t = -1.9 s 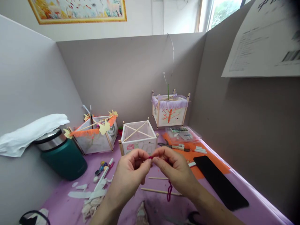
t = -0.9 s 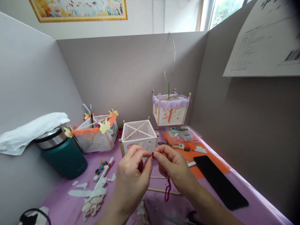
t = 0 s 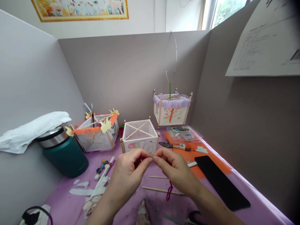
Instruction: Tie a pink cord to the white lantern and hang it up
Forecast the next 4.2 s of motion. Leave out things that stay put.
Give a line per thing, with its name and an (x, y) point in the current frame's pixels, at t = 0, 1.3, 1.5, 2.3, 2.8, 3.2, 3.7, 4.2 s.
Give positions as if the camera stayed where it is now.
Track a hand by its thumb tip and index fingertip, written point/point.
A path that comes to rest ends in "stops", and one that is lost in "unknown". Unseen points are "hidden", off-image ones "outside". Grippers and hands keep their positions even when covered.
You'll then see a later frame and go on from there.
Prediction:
pink cord: (170, 187) (129, 145) (137, 152) (135, 148) (148, 142) (140, 123) (146, 131) (146, 132)
left hand: (152, 157)/(152, 164) (117, 139)/(123, 144) (120, 139)/(121, 149) (97, 135)/(100, 141) (145, 125)/(139, 137) (138, 118)/(138, 125) (135, 133)/(137, 135) (137, 134)/(138, 135)
right hand: (154, 157)/(155, 164) (152, 172)/(149, 162) (143, 181)/(140, 159) (162, 144)/(164, 150) (141, 132)/(140, 130) (144, 122)/(144, 124) (142, 130)/(144, 133) (140, 132)/(141, 135)

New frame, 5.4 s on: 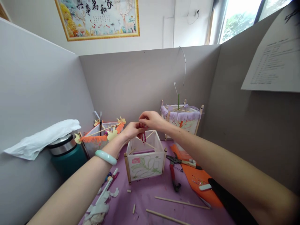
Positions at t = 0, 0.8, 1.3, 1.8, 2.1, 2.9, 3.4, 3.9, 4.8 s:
pink cord: (143, 136) (144, 135) (144, 133) (143, 140) (142, 138) (144, 132) (143, 135) (144, 137) (140, 120)
white lantern with flower drawings: (145, 158) (145, 158) (145, 158) (145, 158) (145, 158) (145, 158) (145, 158) (145, 158) (140, 146)
left hand: (148, 130)/(145, 131) (144, 131)/(145, 132) (142, 128)/(141, 130) (129, 142)/(126, 144) (136, 127)/(134, 131) (144, 130)/(145, 129) (141, 133)/(141, 132) (146, 133)/(145, 134) unknown
right hand: (142, 121)/(140, 121) (147, 132)/(145, 133) (148, 130)/(146, 131) (162, 137)/(162, 138) (154, 130)/(151, 132) (145, 129)/(144, 130) (145, 133)/(145, 136) (149, 132)/(148, 134) (175, 152)/(171, 154)

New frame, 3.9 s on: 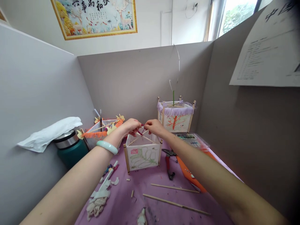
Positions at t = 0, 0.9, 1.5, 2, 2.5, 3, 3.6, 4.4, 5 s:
pink cord: (141, 132) (136, 116) (132, 103) (123, 105) (126, 103) (126, 101) (121, 100) (122, 102) (124, 104)
white lantern with flower drawings: (143, 151) (137, 139) (133, 131) (127, 132) (129, 131) (130, 129) (123, 131) (119, 136) (122, 133)
right hand: (145, 127)/(145, 129) (169, 144)/(166, 146) (163, 149)/(156, 137) (164, 147)/(159, 138) (164, 146)/(161, 134) (161, 149)/(158, 137) (164, 154)/(156, 148) (164, 153)/(158, 148) (165, 160)/(156, 156)

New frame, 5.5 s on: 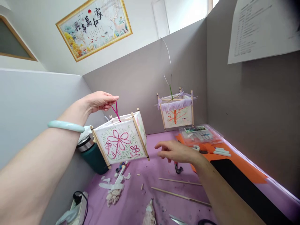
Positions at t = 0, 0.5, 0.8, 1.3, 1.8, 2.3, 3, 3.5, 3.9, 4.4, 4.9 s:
pink cord: (116, 110) (119, 110) (121, 109) (123, 104) (130, 105) (136, 107) (147, 93) (155, 81) (159, 79) (160, 86) (160, 86)
white lantern with flower drawings: (120, 139) (125, 132) (127, 134) (134, 125) (137, 125) (143, 130) (150, 114) (152, 107) (154, 103) (154, 109) (154, 109)
lantern with purple fringe: (176, 111) (176, 111) (176, 111) (176, 111) (176, 111) (176, 111) (176, 111) (184, 106) (181, 106) (190, 107) (196, 101)
left hand: (119, 100)/(111, 102) (120, 100)/(119, 104) (121, 101)/(121, 104) (124, 101)/(124, 100) (132, 102)/(132, 99) (138, 102)/(136, 101) (149, 88)/(149, 87) (159, 77)/(160, 75) (163, 74)/(164, 74) (153, 79)/(154, 78) (140, 120)/(144, 124)
right hand: (160, 154)/(156, 150) (160, 154)/(156, 150) (159, 154)/(155, 150) (157, 151)/(154, 139) (160, 147)/(156, 137) (164, 136)/(160, 132) (169, 87)/(175, 80) (168, 83)/(167, 85) (166, 82)/(167, 84) (170, 85)/(171, 86) (184, 116)/(186, 117)

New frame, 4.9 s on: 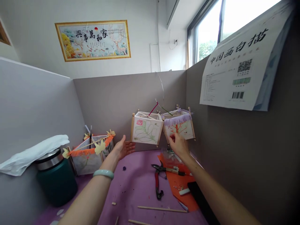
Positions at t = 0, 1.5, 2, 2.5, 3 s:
white lantern with flower drawings: (147, 129) (131, 118) (131, 117) (134, 118) (137, 124)
lantern with purple fringe: (179, 126) (174, 125) (172, 124) (170, 126) (173, 127)
left hand: (128, 136)/(132, 140) (121, 131)/(123, 132) (117, 133)/(119, 132) (124, 134)/(126, 133) (127, 140)/(131, 140)

